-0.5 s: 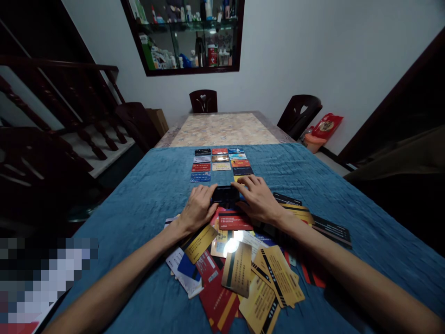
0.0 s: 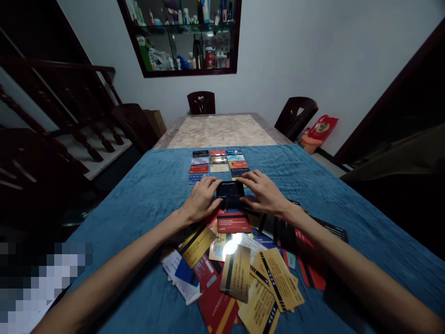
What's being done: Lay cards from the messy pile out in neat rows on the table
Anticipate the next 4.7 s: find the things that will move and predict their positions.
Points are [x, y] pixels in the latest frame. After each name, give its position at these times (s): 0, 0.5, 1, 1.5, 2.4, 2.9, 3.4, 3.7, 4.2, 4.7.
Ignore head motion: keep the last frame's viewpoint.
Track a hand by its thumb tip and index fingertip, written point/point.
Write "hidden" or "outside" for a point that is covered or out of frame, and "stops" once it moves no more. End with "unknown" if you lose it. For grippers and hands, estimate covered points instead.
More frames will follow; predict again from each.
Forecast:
black card: [230, 194] [240, 169] [243, 168] [242, 170] stops
left hand: [219, 198]/[223, 182] [231, 175]/[233, 170] [234, 174]/[236, 170] [235, 175]/[236, 172] [234, 175]/[236, 175] [232, 176]/[236, 176] [233, 176]/[235, 178] [231, 189]/[234, 189] [227, 218]/[229, 215] [229, 232]/[231, 226]
right hand: [240, 197]/[234, 181] [247, 175]/[243, 167] [249, 175]/[246, 168] [249, 176]/[245, 170] [250, 175]/[247, 173] [251, 174]/[247, 172] [257, 177]/[252, 175] [256, 191]/[251, 190] [247, 219]/[244, 216] [244, 233]/[239, 224]

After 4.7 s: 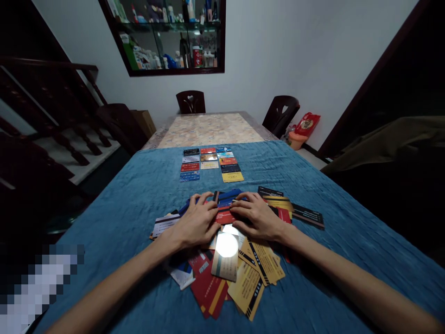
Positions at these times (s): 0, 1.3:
right hand: [233, 223]/[228, 215] [236, 214]/[230, 213]

